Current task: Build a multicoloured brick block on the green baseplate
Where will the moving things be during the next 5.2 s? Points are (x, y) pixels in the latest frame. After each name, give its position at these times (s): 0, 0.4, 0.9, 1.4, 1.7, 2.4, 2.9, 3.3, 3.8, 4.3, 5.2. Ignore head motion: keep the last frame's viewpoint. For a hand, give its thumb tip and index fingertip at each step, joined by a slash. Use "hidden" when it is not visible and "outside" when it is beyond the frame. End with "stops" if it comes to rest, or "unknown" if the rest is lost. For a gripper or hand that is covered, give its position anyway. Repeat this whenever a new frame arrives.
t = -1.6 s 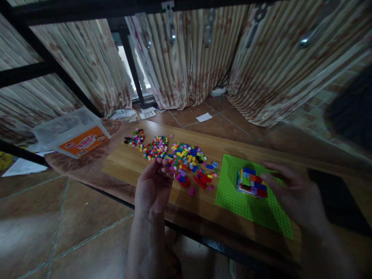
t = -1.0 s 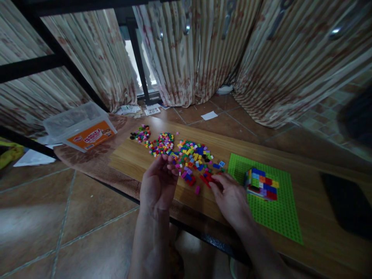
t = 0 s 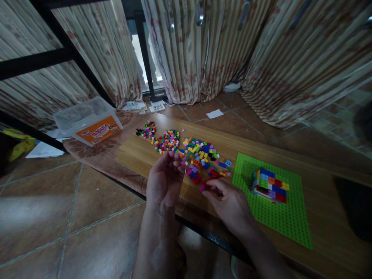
magenta brick: (203, 187) (202, 187) (210, 182) (271, 177) (291, 184) (266, 181) (202, 189) (206, 182) hidden hidden hidden
left hand: (169, 154)/(172, 154) (169, 154)/(172, 154) (168, 154)/(171, 154) (170, 154)/(174, 153) (173, 155)/(177, 153) (177, 155)/(182, 154) (169, 154)/(174, 154) (165, 154)/(168, 154) (151, 155)/(153, 155) (153, 155)/(153, 153) (156, 156)/(157, 153)
right hand: (206, 190)/(205, 188) (203, 190)/(201, 187) (214, 186)/(207, 177) (272, 181)/(268, 173) (293, 185)/(287, 179) (270, 183)/(263, 179) (207, 191)/(199, 192) (211, 182)/(206, 182) (198, 172)/(196, 167) (200, 168)/(195, 166) (199, 167)/(197, 169)

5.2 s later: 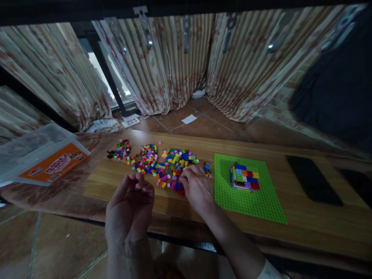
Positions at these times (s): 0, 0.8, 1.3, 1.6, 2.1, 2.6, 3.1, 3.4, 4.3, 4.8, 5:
lavender brick: hidden hidden hidden hidden (189, 168) (259, 170) (246, 174) (246, 172) (244, 174) stops
left hand: (131, 180)/(131, 178) (133, 178)/(133, 177) (133, 179)/(133, 177) (133, 179)/(134, 177) (132, 179)/(132, 178) (141, 177)/(142, 175) (145, 175)/(146, 173) (144, 176)/(145, 175) (144, 175)/(146, 174) (149, 173)/(151, 173) (150, 174)/(153, 173)
right hand: (181, 178)/(180, 180) (180, 183)/(178, 181) (180, 180)/(178, 180) (180, 180)/(179, 180) (190, 171)/(187, 170) (258, 172)/(254, 171) (244, 176)/(243, 176) (245, 173)/(244, 171) (243, 171)/(240, 165) stops

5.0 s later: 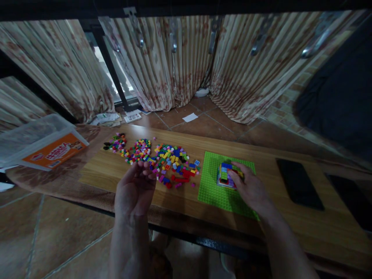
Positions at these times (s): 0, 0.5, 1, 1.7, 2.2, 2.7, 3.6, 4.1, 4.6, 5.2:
light blue brick: hidden hidden hidden (171, 165) (200, 172) (256, 168) (231, 171) (235, 178) stops
left hand: (138, 166)/(140, 165) (134, 166)/(136, 165) (127, 167)/(127, 167) (123, 168)/(123, 168) (128, 167)/(128, 166) (144, 165)/(146, 164) (151, 165)/(154, 164) (148, 165)/(152, 164) (147, 165)/(151, 165) (152, 164)/(155, 164)
right hand: (231, 171)/(231, 164) (243, 163)/(238, 158) (179, 174)/(173, 169) (172, 166)/(169, 167) (202, 171)/(204, 170) (255, 169)/(257, 164) (237, 179)/(230, 173) (246, 169)/(245, 164) (232, 171)/(235, 164) (231, 171)/(233, 166)

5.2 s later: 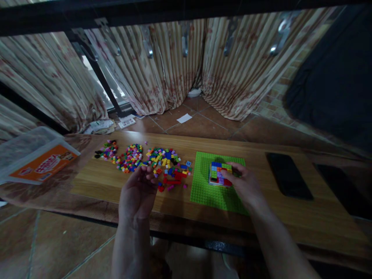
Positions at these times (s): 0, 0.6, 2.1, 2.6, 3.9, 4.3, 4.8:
left hand: (142, 169)/(144, 170) (135, 170)/(136, 171) (104, 177)/(102, 179) (120, 173)/(119, 173) (147, 170)/(149, 168) stops
right hand: (221, 170)/(224, 164) (249, 156)/(247, 157) (159, 173)/(157, 171) (221, 166)/(221, 160) (234, 177)/(232, 174) (236, 169)/(232, 172) (225, 169)/(228, 166)

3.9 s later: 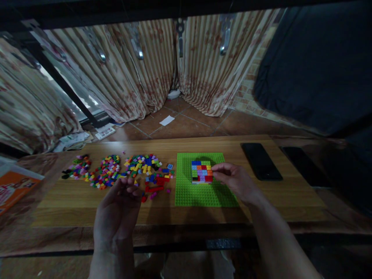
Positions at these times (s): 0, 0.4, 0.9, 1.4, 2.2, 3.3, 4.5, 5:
long red brick: (156, 189) (156, 189) (156, 189) (156, 189) (156, 189) (156, 189) (166, 188) (205, 177)
left hand: (122, 184)/(122, 182) (123, 183)/(123, 182) (123, 184)/(123, 182) (126, 183)/(127, 181) (116, 185)/(116, 184) (102, 190)/(102, 191) (96, 193)/(95, 192) (106, 188)/(106, 187)
right hand: (212, 173)/(211, 171) (213, 166)/(212, 169) (205, 167)/(209, 163) (204, 167)/(206, 163) (208, 168)/(208, 164) (168, 192)/(162, 187) (172, 189)/(168, 190) (210, 177)/(208, 179)

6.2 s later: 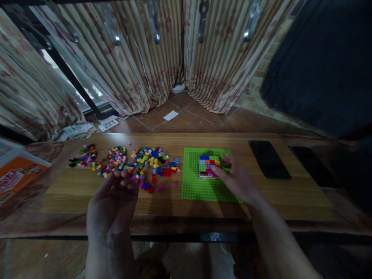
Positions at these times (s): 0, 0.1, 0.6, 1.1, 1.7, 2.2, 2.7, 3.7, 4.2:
long red brick: (170, 168) (170, 168) (170, 168) (170, 168) (170, 168) (170, 168) (172, 172) (227, 166) (210, 166)
left hand: (115, 178)/(114, 176) (115, 178)/(114, 176) (115, 177)/(115, 175) (115, 178)/(114, 177) (109, 179)/(110, 179) (106, 180)/(106, 180) (97, 183)/(96, 183) (114, 178)/(114, 177) (110, 180)/(109, 177)
right hand: (212, 167)/(220, 154) (211, 167)/(219, 155) (209, 167)/(216, 158) (219, 159)/(221, 156) (205, 166)/(204, 162) (178, 181)/(175, 177) (175, 174)/(172, 174) (225, 167)/(225, 166) (208, 165)/(205, 165)

